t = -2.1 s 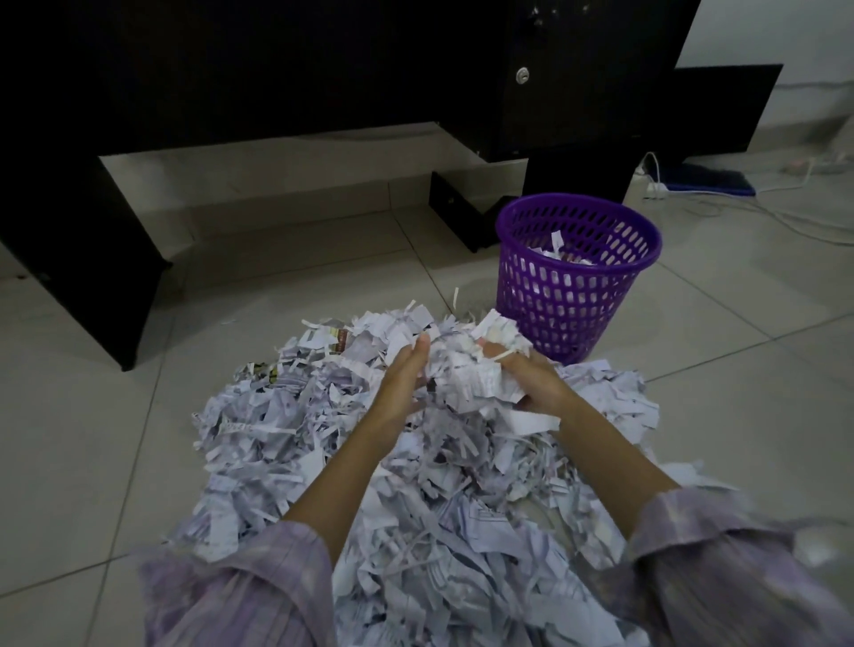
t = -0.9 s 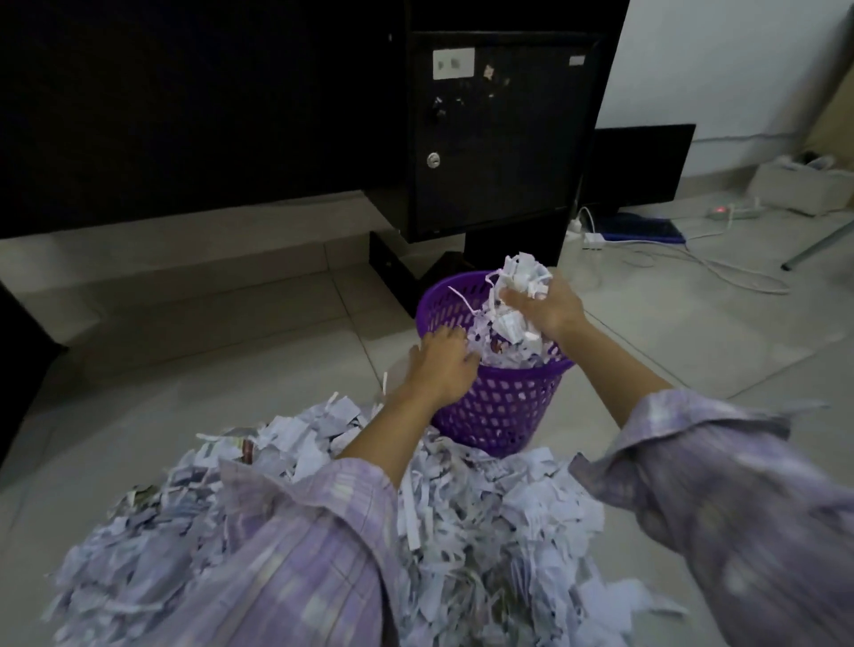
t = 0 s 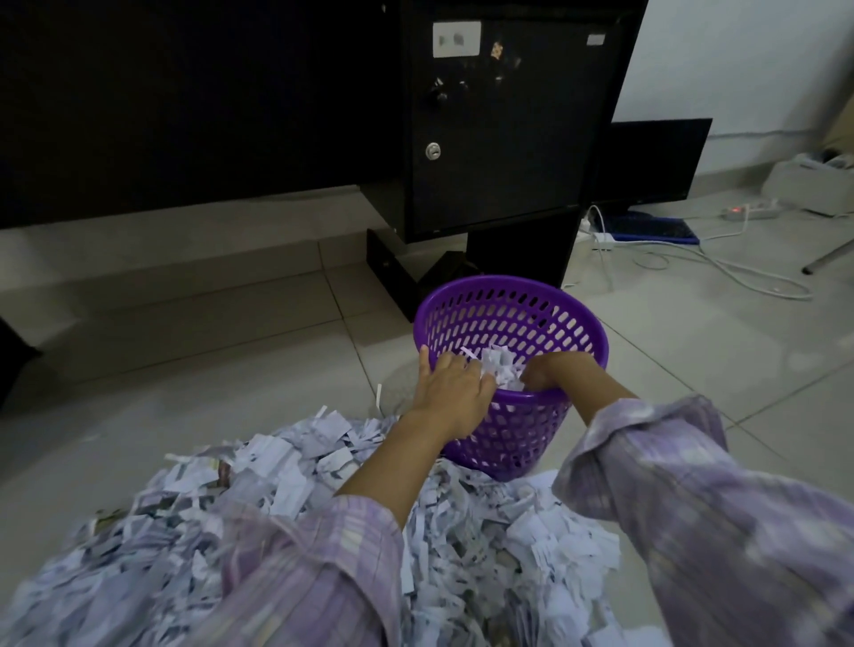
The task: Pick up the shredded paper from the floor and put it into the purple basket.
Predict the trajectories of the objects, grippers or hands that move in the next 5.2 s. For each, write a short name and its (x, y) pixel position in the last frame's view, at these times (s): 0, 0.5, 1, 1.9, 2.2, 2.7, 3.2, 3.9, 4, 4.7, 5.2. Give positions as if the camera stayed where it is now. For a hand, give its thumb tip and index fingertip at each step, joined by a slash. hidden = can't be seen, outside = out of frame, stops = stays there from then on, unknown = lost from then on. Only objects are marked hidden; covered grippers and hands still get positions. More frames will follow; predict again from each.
purple plastic basket: (508, 376) (510, 368) (510, 358) (503, 382) stops
bunch of shredded paper with a yellow fleck: hidden hidden hidden hidden hidden hidden (322, 623) (335, 574) (330, 566) (395, 523) (436, 477)
left hand: (483, 370)/(476, 369) (483, 372)/(481, 360) (485, 367)/(481, 354) (416, 373)/(417, 371) (342, 522)/(340, 507) outside/(268, 628) outside/(283, 575) (303, 640)/(268, 527) outside/(300, 542) (265, 605)/(234, 632) (261, 592)/(226, 528)
right hand: (527, 389)/(534, 380) (496, 392)/(479, 382) (495, 386)/(499, 374) (489, 358)/(469, 366) (421, 528)/(419, 509) outside/(323, 608) (365, 616)/(356, 613) (384, 560)/(385, 532) (356, 563)/(351, 546) (444, 496)/(447, 480) (463, 485)/(478, 460)

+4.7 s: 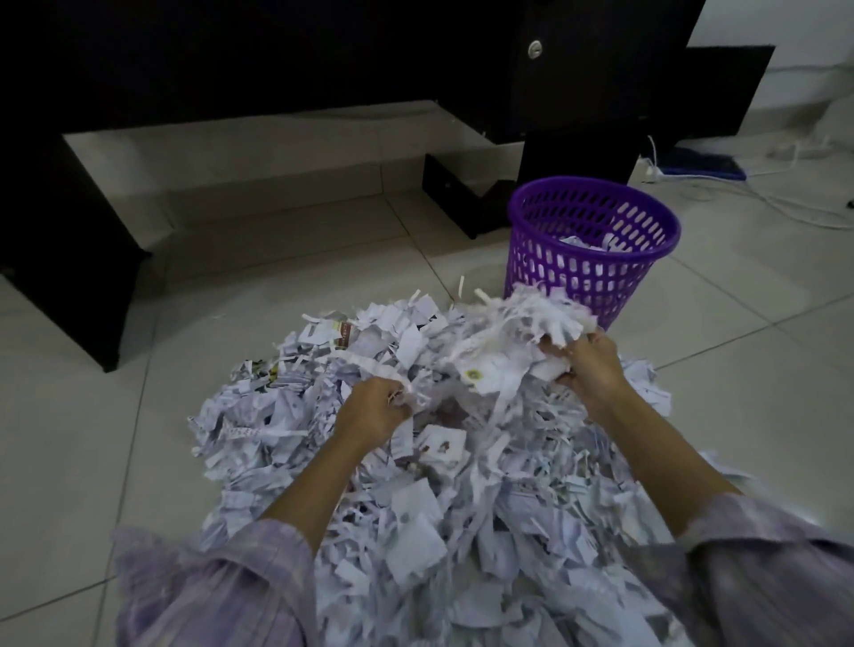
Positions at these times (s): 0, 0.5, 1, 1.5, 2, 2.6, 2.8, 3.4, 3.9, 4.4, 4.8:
bunch of shredded paper with a yellow fleck: (514, 344) (543, 316) (454, 352) (441, 350) (398, 317) (435, 356) (456, 371) (484, 372) (531, 324) (589, 274) (543, 321)
left hand: (410, 404)/(396, 414) (415, 386)/(374, 354) (496, 333)/(452, 354) (443, 349)/(403, 343) (423, 323)/(375, 323) (447, 350)/(420, 353) (470, 364)/(465, 370) (489, 348)/(504, 355) (541, 410)/(531, 390) (482, 423)/(491, 439) (492, 360)/(504, 359)
right hand: (554, 323)/(551, 319) (570, 315)/(577, 304) (460, 380)/(458, 357) (442, 436)/(467, 377) (504, 449)/(499, 449) (481, 389)/(475, 379) (490, 372)/(472, 364) (465, 364)/(460, 360) (534, 327)/(520, 326) (612, 276)/(589, 271) (560, 316)/(547, 313)

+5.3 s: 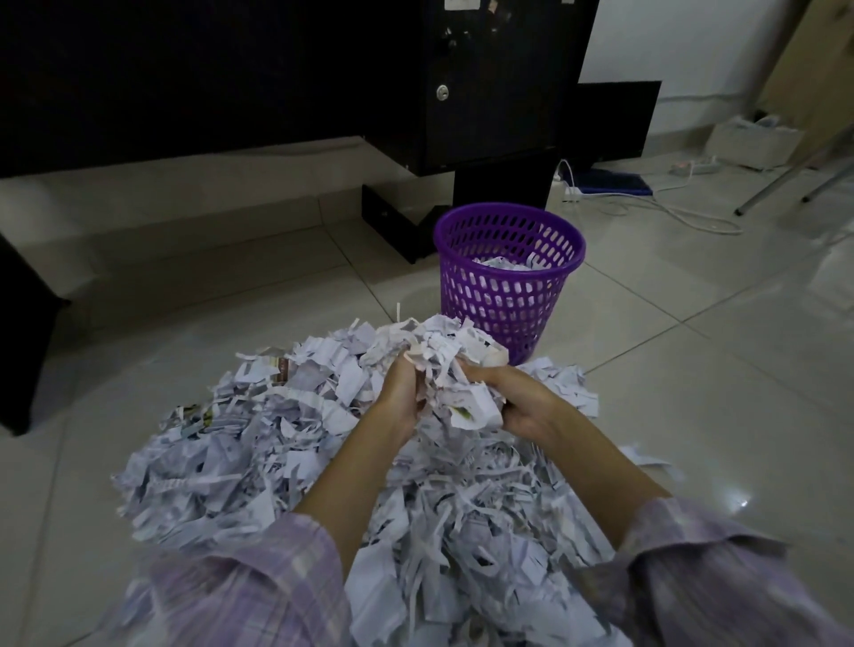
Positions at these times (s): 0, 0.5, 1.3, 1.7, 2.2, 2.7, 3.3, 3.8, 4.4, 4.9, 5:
bunch of shredded paper with a yellow fleck: (451, 371) (496, 213) (498, 262) (504, 268) (507, 261) (507, 274) (505, 267) (512, 260) stops
bunch of shredded paper with long strips: hidden hidden hidden hidden hidden hidden hidden hidden (412, 462) (397, 427) (389, 429)
left hand: (421, 349)/(450, 354) (458, 259)/(464, 266) (474, 253)/(466, 243) (472, 258)/(468, 252) (470, 264)/(467, 249) (470, 266)/(469, 251) (476, 238)/(475, 240) (407, 334)/(408, 335) (403, 463)/(395, 454) (419, 420)/(406, 405) (401, 419)/(390, 405)
right hand: (451, 371)/(446, 364) (504, 211)/(495, 199) (496, 248)/(501, 269) (513, 249)/(524, 256) (506, 238)/(516, 226) (485, 292)/(480, 283) (501, 247)/(500, 247) (475, 304)/(464, 313) (421, 484)/(419, 467) (404, 425)/(402, 411) (405, 435)/(409, 415)

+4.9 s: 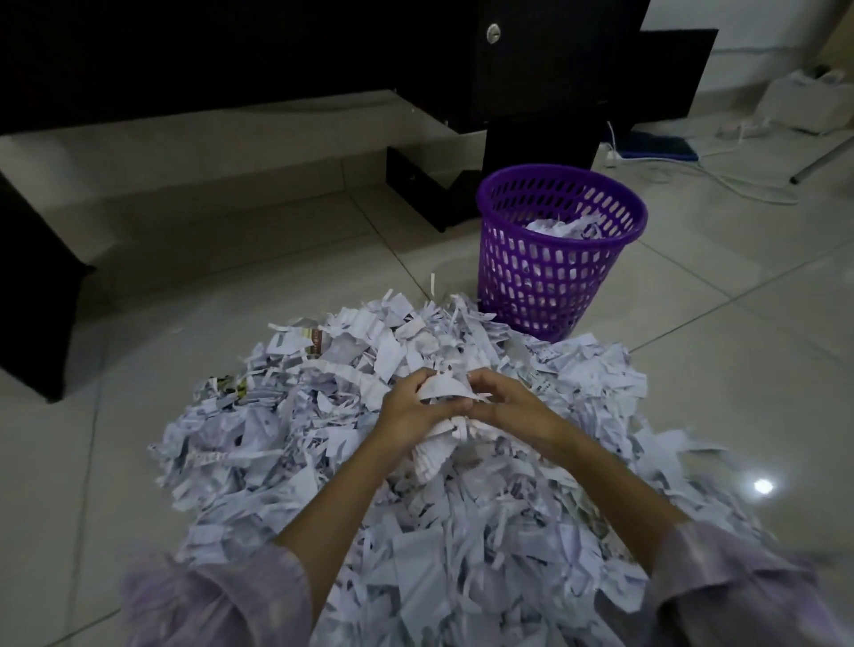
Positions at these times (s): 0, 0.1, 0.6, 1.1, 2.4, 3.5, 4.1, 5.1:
bunch of shredded paper with long strips: (446, 407) (436, 408) (443, 422) (440, 414) (429, 378) (471, 390) (496, 331) (481, 385)
left hand: (469, 400)/(453, 383) (449, 398)/(436, 383) (421, 413)/(413, 393) (471, 390)/(435, 389) (430, 366)/(417, 369) (457, 371)/(450, 375) (511, 403)/(506, 413) (450, 377)/(471, 364)
right hand: (454, 405)/(451, 390) (456, 415)/(457, 394) (476, 456)/(474, 444) (440, 448)/(433, 394) (448, 358)/(427, 370) (466, 391)/(459, 392) (485, 341)/(482, 338) (477, 382)/(468, 380)

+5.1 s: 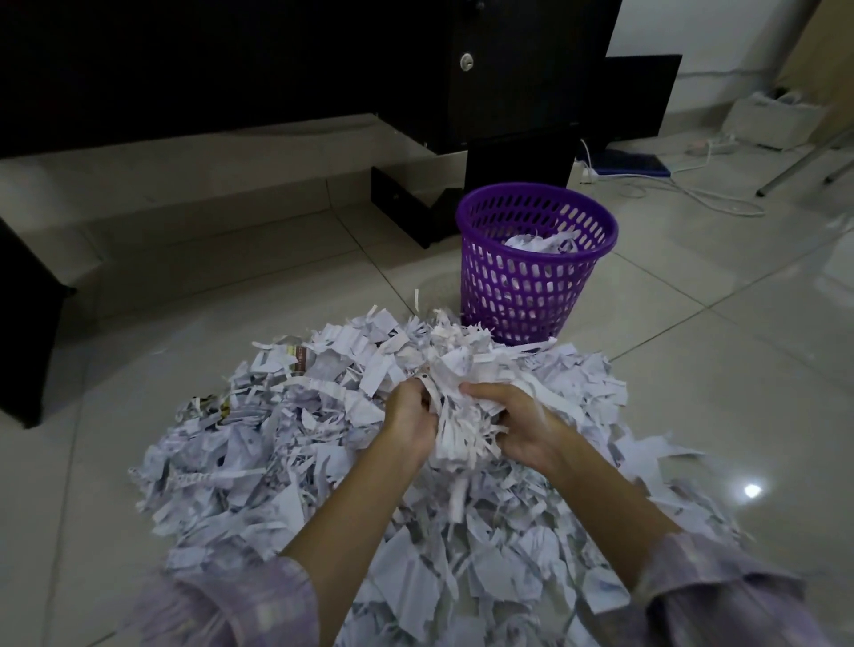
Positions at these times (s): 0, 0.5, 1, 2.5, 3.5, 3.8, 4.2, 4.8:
purple plastic basket: (531, 264) (531, 264) (531, 264) (533, 246) (530, 264) stops
bunch of shredded paper with long strips: (463, 396) (509, 310) (553, 171) (523, 262) (525, 240) stops
large bunch of shredded paper: hidden hidden hidden hidden hidden hidden (421, 448) (424, 397)
left hand: (432, 389)/(452, 376) (447, 323)/(459, 319) (515, 167)/(523, 173) (514, 237)/(506, 252) (424, 369)/(417, 366) (408, 449)/(396, 428) (405, 459)/(396, 402) (471, 405)/(456, 399)
right hand: (458, 394)/(450, 392) (494, 323)/(483, 321) (547, 167)/(549, 178) (506, 270)/(504, 267) (488, 367)/(482, 364) (425, 460)/(466, 401) (429, 466)/(430, 438) (422, 429)/(438, 379)

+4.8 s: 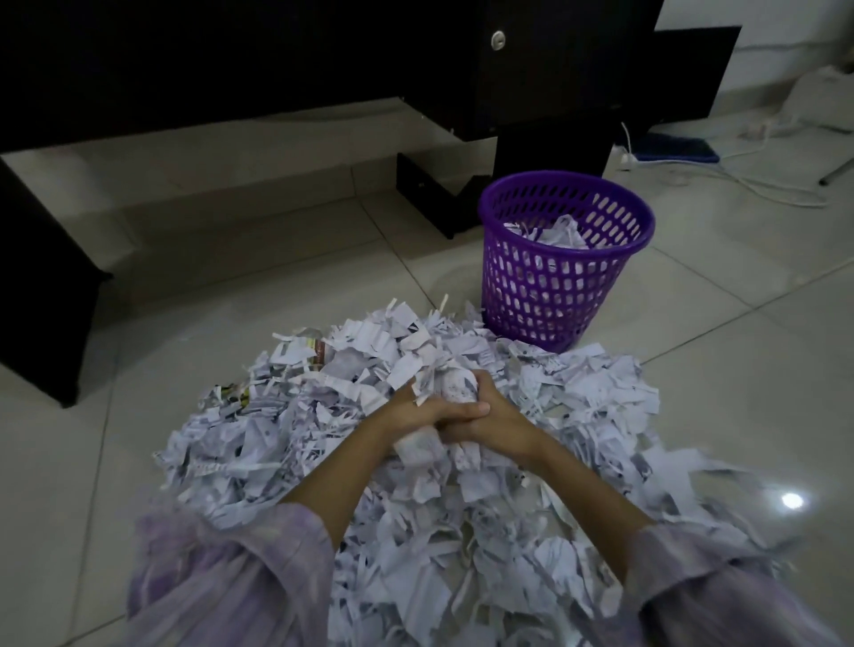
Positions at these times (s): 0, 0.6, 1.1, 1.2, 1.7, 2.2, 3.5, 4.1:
large bunch of shredded paper: (440, 399) (402, 408) (372, 436) (377, 440) (381, 457) (398, 436) (393, 381) (377, 381)
left hand: (489, 411)/(474, 402) (392, 416)/(383, 402) (369, 434)/(361, 419) (365, 431)/(360, 415) (370, 439)/(363, 423) (373, 430)/(358, 413) (380, 368)/(347, 358) (368, 365)/(352, 364)
right hand: (437, 431)/(456, 380) (410, 490)/(446, 430) (413, 523)/(415, 520) (433, 482)/(428, 477) (351, 541)/(418, 472) (446, 458)/(467, 413) (428, 392)/(456, 343) (473, 430)/(476, 424)

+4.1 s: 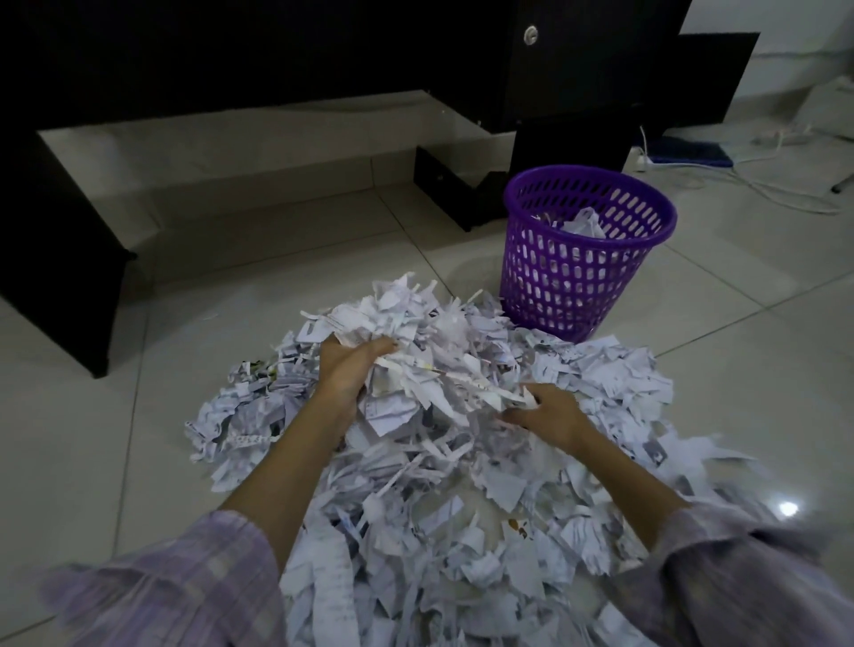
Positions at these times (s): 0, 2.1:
large bunch of shredded paper: (407, 358) (515, 298)
left hand: (402, 340)/(384, 340) (479, 421)/(448, 425)
right hand: (496, 409)/(499, 403) (562, 288)/(540, 287)

